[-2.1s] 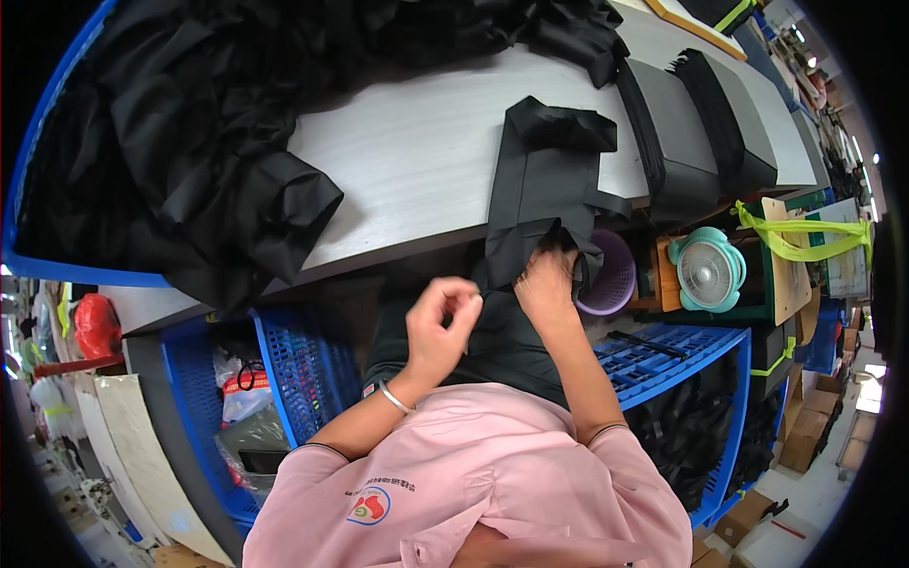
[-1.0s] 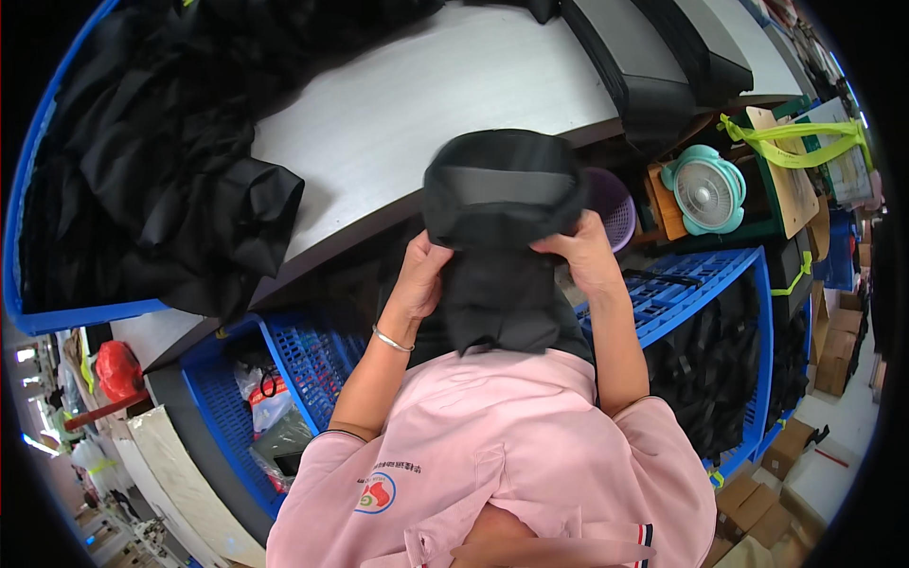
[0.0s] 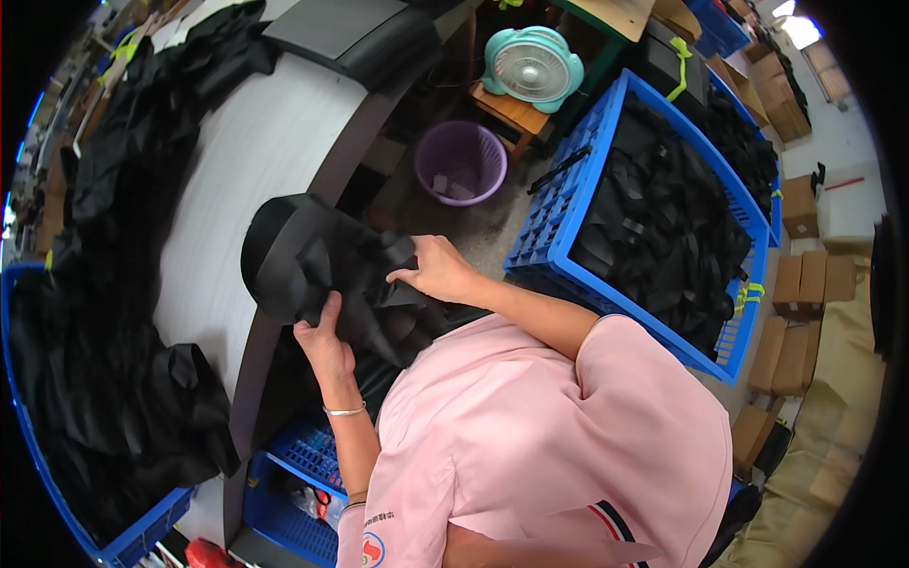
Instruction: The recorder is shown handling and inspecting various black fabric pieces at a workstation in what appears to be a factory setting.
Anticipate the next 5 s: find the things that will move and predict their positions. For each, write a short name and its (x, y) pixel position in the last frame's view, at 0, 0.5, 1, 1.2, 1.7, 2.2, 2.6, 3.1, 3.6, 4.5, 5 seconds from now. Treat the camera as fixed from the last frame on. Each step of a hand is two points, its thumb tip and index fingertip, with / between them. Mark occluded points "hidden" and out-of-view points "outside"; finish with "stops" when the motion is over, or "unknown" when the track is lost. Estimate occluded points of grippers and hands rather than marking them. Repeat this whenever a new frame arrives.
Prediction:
black fabric pouch with strap: (338, 277) (572, 180) hidden hidden hidden hidden hidden hidden hidden hidden hidden
black fabric pouch with strap: (185, 386) (185, 386) (185, 386) (178, 375) (214, 266) (223, 214) (264, 202) (340, 239) (385, 231) (264, 320) (367, 285)
left hand: (339, 293)/(324, 278) (338, 276)/(325, 259) (267, 315)/(252, 309) (207, 369)/(187, 374) (232, 290)/(239, 281) (287, 270)/(232, 243) (295, 236)/(280, 216) (431, 303)/(408, 273) (320, 231)/(283, 227) (194, 272)/(199, 258) (341, 288)/(347, 289)
right hand: (394, 290)/(399, 262) (605, 203)/(593, 200) (666, 264)/(667, 266) (650, 219)/(654, 217) (308, 273)/(289, 230) (278, 221)/(248, 213) (336, 255)/(321, 248) (301, 186)/(293, 160) (305, 173)/(291, 170) (345, 350)/(342, 346) (376, 239)/(377, 187)

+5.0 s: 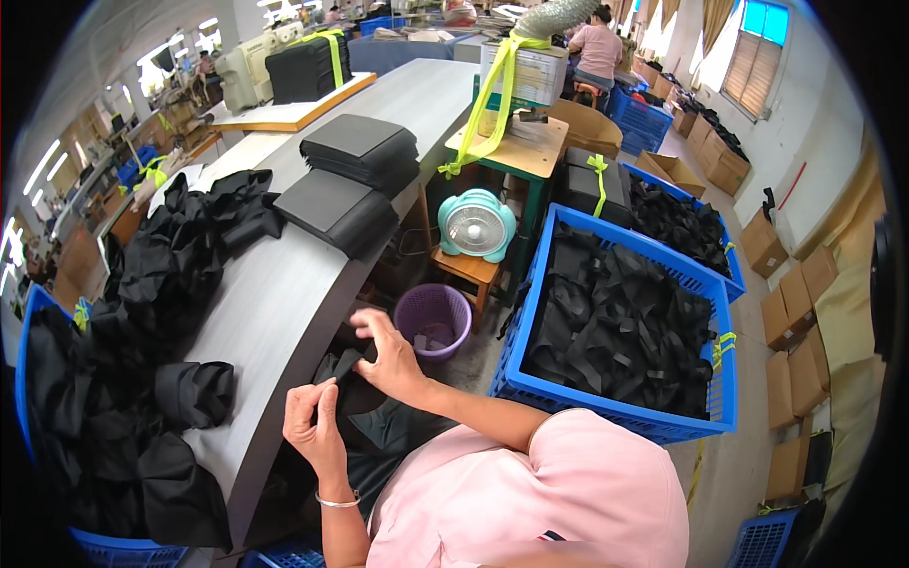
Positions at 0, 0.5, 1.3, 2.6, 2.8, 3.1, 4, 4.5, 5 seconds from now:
black fabric pouch with strap: (345, 381) (366, 433) (323, 404) (298, 374) (319, 390) (291, 368) (270, 301) (265, 306) (245, 306)
left hand: (328, 384)/(332, 385) (300, 407)/(317, 398) (283, 354)/(290, 336) (329, 374)/(314, 352) (351, 384)/(338, 360) (297, 384)/(305, 368) (267, 326)/(273, 319) (271, 343)/(265, 336) (257, 339)/(230, 335)
right hand: (355, 360)/(354, 321) (333, 379)/(333, 381) (380, 349)/(378, 353) (331, 334)/(314, 302) (335, 329)/(315, 321) (345, 344)/(350, 334) (298, 317)/(296, 307) (318, 295)/(314, 288) (294, 339)/(284, 299)

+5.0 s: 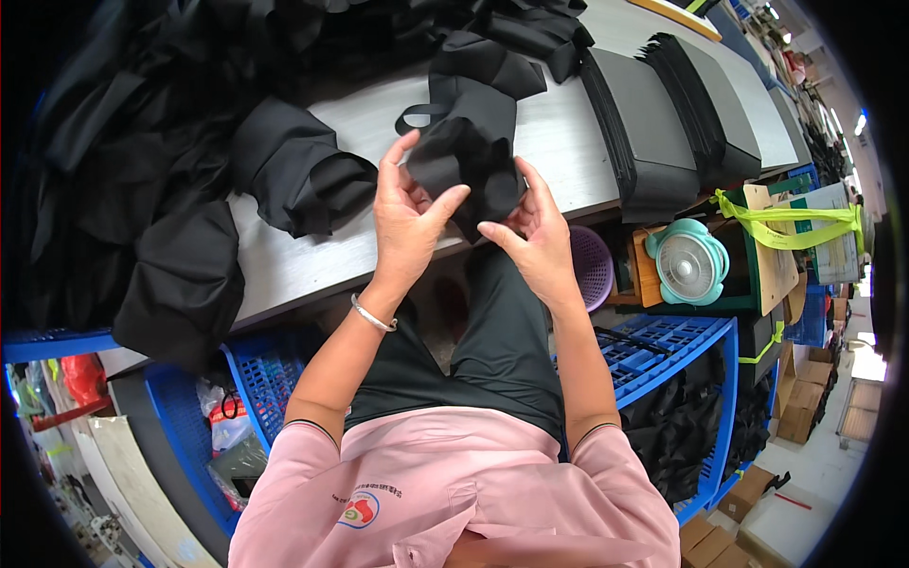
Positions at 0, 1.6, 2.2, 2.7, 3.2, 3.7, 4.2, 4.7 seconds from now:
black fabric pouch with strap: (476, 135) (460, 129) (467, 126) (513, 189) (535, 215) (537, 236) (533, 242) (526, 241)
dark gray stiffener sheet: hidden (497, 285) (511, 270) (518, 295) (524, 321) hidden hidden hidden
left hand: (448, 182)/(413, 140) (521, 299)/(532, 278) (438, 200)/(456, 173) (517, 332)/(555, 318) (487, 307)/(502, 256) (486, 332)/(517, 295) (477, 329)/(512, 292) (477, 336)/(504, 292)
right hand: (493, 223)/(520, 165) (540, 361)/(559, 334) (528, 312)/(540, 271) (522, 259)/(519, 247) (556, 249)/(542, 224) (567, 246)/(556, 228) (556, 255)/(553, 232) (559, 242)/(549, 225)

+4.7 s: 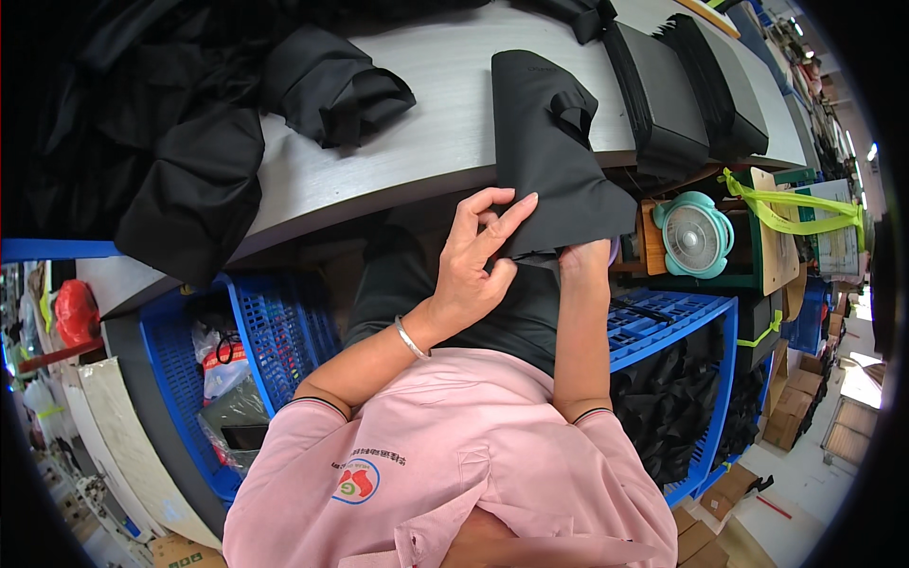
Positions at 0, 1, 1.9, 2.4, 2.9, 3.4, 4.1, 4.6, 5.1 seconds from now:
black fabric pouch with strap: (554, 159) (554, 137) (544, 137) (504, 211) (515, 244) (524, 250) (509, 221) (509, 238) (513, 258)
dark gray stiffener sheet: hidden hidden hidden hidden (538, 191) (534, 191) (517, 175) (518, 173) (516, 189)
left hand: (498, 256)/(531, 206) (489, 216)/(499, 205) (478, 218)/(479, 207) (462, 209)/(471, 199) (470, 229)/(487, 216) (481, 239)/(494, 226) (494, 231)/(486, 214) (483, 229)/(485, 216) (496, 256)/(495, 240)
right hand: (580, 175)/(569, 163) (505, 200)/(507, 191) (502, 201)/(507, 197) (529, 313)/(513, 317) (547, 257)/(539, 237) (548, 252)/(543, 244) (528, 240)/(540, 224) (550, 235)/(545, 233) (526, 257)/(527, 249)

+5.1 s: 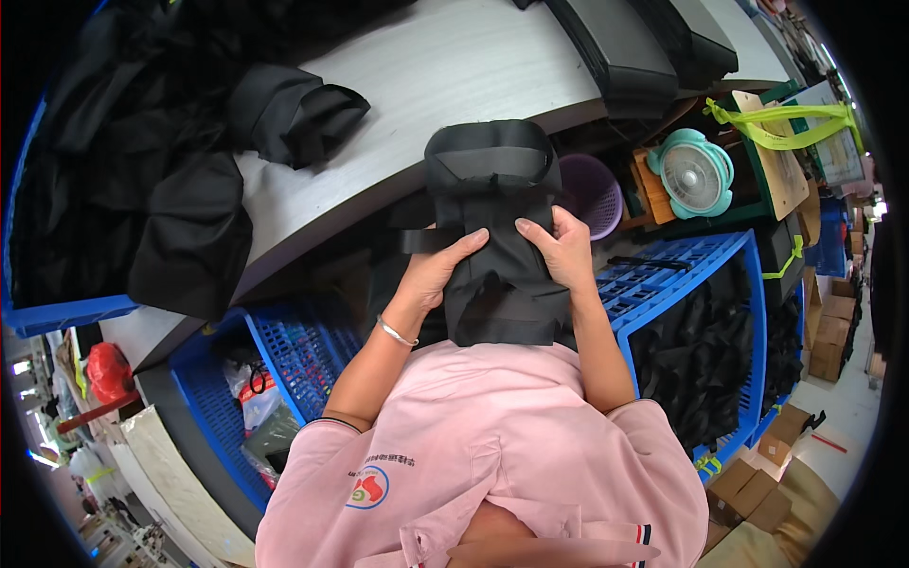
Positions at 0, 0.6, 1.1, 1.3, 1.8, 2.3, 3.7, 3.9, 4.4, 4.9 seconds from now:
black fabric pouch with strap: (497, 231) (483, 223) (509, 236) (504, 239) (499, 230) (610, 227) hidden hidden hidden hidden
black fabric pouch with strap: (295, 116) (295, 116) (295, 116) (295, 116) (295, 116) (295, 116) (295, 116) (295, 116) (327, 95) (435, 97)
dark gray stiffener sheet: (490, 165) (466, 151) (505, 168) (499, 165) (486, 159) hidden hidden hidden hidden hidden
left hand: (483, 234)/(482, 219) (468, 224)/(471, 214) (493, 253)/(496, 237) (488, 247)/(493, 234) (486, 239)/(483, 220) (564, 282)/(572, 244) (416, 556)/outside (302, 242)/(263, 210) (371, 132)/(367, 116) (490, 206)/(500, 191)
right hand: (516, 229)/(516, 221) (534, 257)/(537, 265) (542, 242)/(532, 232) (535, 239)/(526, 224) (559, 250)/(560, 236) (638, 295)/(649, 287) (596, 227)/(599, 206) (479, 169)/(468, 158) (394, 151)/(381, 135) (471, 161)/(453, 153)

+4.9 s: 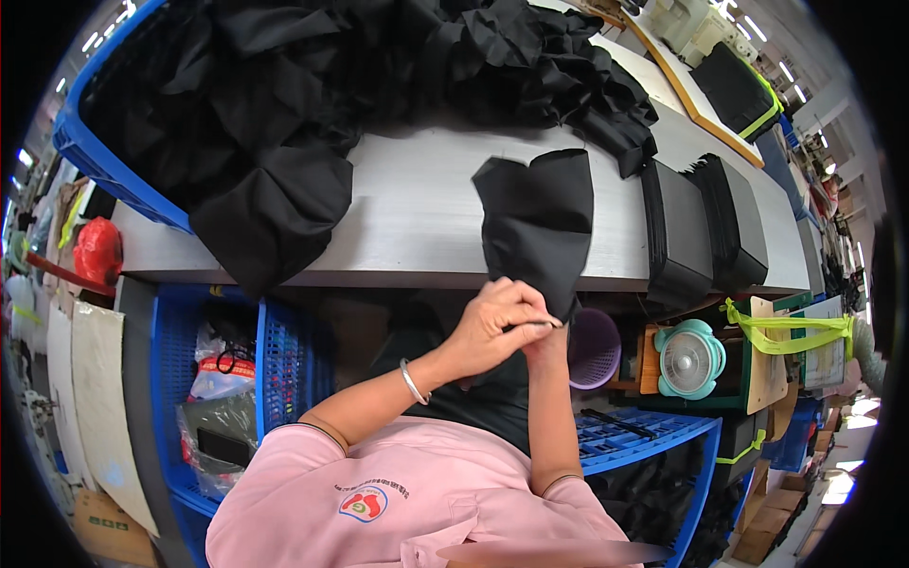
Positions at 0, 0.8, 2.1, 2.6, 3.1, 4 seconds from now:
black fabric pouch with strap: (537, 227) (577, 331) (476, 281) (512, 343) (511, 394) (446, 338)
left hand: (542, 335)/(554, 327) (568, 391)/(565, 301) (472, 184)/(478, 193) (528, 288)/(531, 298) (521, 368)/(539, 362) (505, 290)/(507, 265)
right hand: (533, 289)/(522, 276) (579, 262)/(564, 242) (495, 371)/(487, 350) (552, 319)/(549, 316) (489, 320)/(492, 316) (517, 367)/(520, 362)

